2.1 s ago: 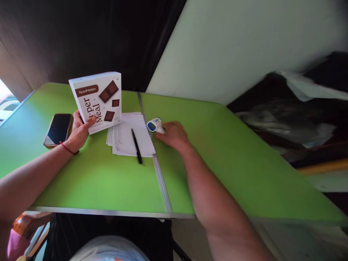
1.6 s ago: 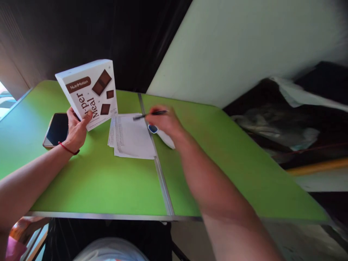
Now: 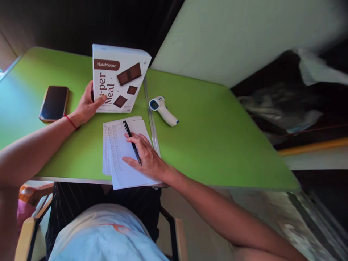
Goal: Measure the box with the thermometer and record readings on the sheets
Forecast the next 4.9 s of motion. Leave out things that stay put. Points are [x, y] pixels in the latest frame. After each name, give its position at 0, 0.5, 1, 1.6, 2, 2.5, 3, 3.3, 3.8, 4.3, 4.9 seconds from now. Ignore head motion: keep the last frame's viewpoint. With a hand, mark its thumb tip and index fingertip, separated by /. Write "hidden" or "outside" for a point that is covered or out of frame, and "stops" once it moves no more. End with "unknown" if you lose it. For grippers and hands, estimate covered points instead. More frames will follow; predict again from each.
white Su-per Meal box: [117, 79] [130, 86] [130, 89] stops
black pen: [132, 142] [120, 136] [131, 134] [159, 151] [142, 162] [152, 169] [144, 171] [143, 171] [142, 171] [144, 172] [146, 173]
stack of white paper sheets: [128, 153] [117, 150] [117, 154] stops
left hand: [108, 98]/[101, 87] [117, 111]/[111, 92] [109, 114]/[101, 98] [102, 181]/[113, 173] [107, 182]/[114, 174] stops
right hand: [122, 158]/[123, 144] [111, 150]/[111, 139] [121, 169]/[122, 131] [156, 144]/[146, 151] [122, 156]/[127, 157] [118, 162]/[119, 165] [116, 164]/[114, 168] [116, 164]/[115, 168] [116, 163]/[115, 167] [117, 163]/[117, 167] [119, 163]/[119, 167]

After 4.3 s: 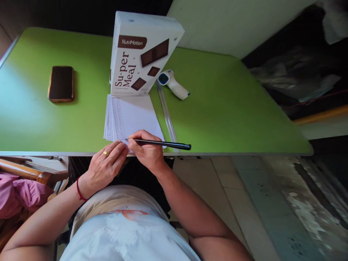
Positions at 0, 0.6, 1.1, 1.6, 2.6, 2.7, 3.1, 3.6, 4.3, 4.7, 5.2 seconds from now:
white Su-per Meal box: [141, 54] [141, 54] [141, 54] [141, 54] [131, 59] [130, 60] [133, 56] [146, 64] stops
white and blue infrared thermometer: [173, 84] [173, 84] [173, 84] [173, 84] [164, 77] [163, 76] [195, 56] [159, 108] [154, 111] stops
black pen: [158, 143] [162, 143] [162, 143] [159, 144] [141, 107] stops
right hand: [129, 139]/[129, 144] [131, 139]/[132, 143] [132, 139]/[132, 144] [130, 138]/[130, 143] [160, 87]/[160, 77] [158, 84]/[163, 80] [171, 63]/[173, 72] [141, 110]/[138, 109] [137, 111]/[137, 115] stops

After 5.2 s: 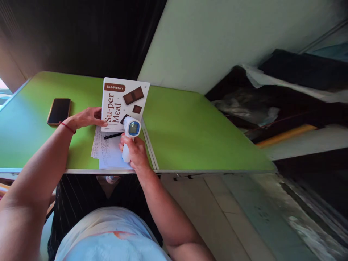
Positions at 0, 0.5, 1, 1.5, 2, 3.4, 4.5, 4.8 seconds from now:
white Su-per Meal box: [124, 104] [121, 93] [120, 97] stops
white and blue infrared thermometer: [130, 136] [150, 126] [146, 121] [152, 127] stops
black pen: [114, 136] [114, 136] [114, 136] [118, 133] [128, 160] [118, 162] stops
left hand: [109, 127]/[113, 117] [106, 119]/[107, 105] [104, 118]/[108, 103] [103, 136]/[98, 129] [107, 173]/[116, 170] [106, 173]/[118, 171] [107, 173]/[114, 169] [106, 172]/[114, 169]
right hand: [121, 134]/[122, 138] [144, 128]/[143, 132] [145, 127]/[148, 125] [129, 131]/[129, 135] [122, 148]/[122, 148] [117, 157]/[119, 164] [118, 158]/[120, 165] [120, 158]/[121, 164]

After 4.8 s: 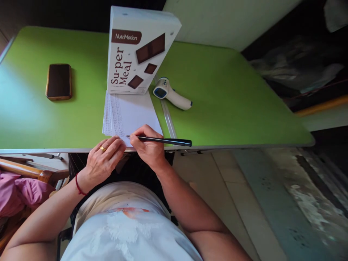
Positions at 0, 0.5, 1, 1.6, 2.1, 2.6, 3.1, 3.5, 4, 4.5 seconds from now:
white Su-per Meal box: [138, 50] [138, 50] [138, 50] [138, 50] [138, 50] [127, 59] [129, 60] [126, 59] [128, 56] [129, 55]
white and blue infrared thermometer: [172, 95] [172, 95] [172, 95] [172, 95] [172, 95] [172, 95] [159, 91] [154, 101] [142, 97] [139, 97]
black pen: [159, 139] [161, 140] [157, 140] [162, 139] [152, 122] [130, 105] [121, 106] stops
left hand: [118, 151]/[126, 148] [118, 150]/[126, 148] [117, 151]/[126, 148] [117, 151]/[125, 147] [117, 149]/[121, 145] [113, 87]/[109, 64] [118, 82]/[110, 70] [116, 80]/[111, 77] [117, 79]/[115, 75] [117, 79]/[116, 76]
right hand: [132, 134]/[134, 142] [133, 134]/[134, 141] [130, 135]/[132, 141] [132, 133]/[135, 138] [151, 110]/[142, 110] [143, 108]/[139, 111] [156, 100]/[159, 97] [142, 101]/[134, 99] [125, 95]/[130, 102] [124, 94]/[130, 103]

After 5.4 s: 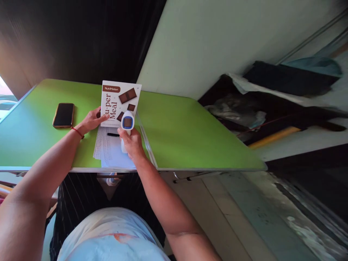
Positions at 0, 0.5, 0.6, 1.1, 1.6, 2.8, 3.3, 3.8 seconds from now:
white and blue infrared thermometer: [127, 128] [140, 124] [145, 127] [147, 128] [155, 133] stops
black pen: [114, 134] [114, 134] [114, 134] [114, 134] [126, 135] [137, 163] stops
left hand: [112, 116]/[110, 114] [111, 117]/[108, 109] [112, 117]/[108, 109] [111, 120]/[107, 109] [108, 145]/[103, 141] [110, 172]/[116, 169] stops
right hand: [117, 127]/[122, 134] [134, 132]/[140, 128] [141, 134]/[145, 129] [146, 132]/[146, 129] [136, 139]/[135, 139] [120, 161]/[121, 166] stops

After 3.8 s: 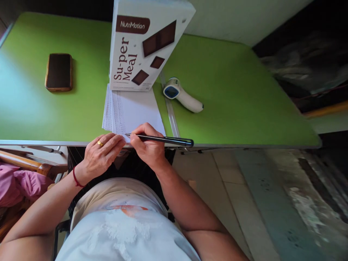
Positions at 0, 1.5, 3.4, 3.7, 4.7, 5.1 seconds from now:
white Su-per Meal box: [144, 44] [144, 44] hidden [146, 52] stops
white and blue infrared thermometer: [182, 96] [182, 96] [182, 96] [176, 90] [158, 102] [157, 102]
black pen: [160, 138] [163, 139] [136, 109] [127, 119] stops
right hand: [132, 133]/[133, 140] [135, 133]/[136, 140] [147, 111]/[142, 110] [171, 102]/[174, 94] [141, 104]/[139, 106] [139, 103]/[138, 108]

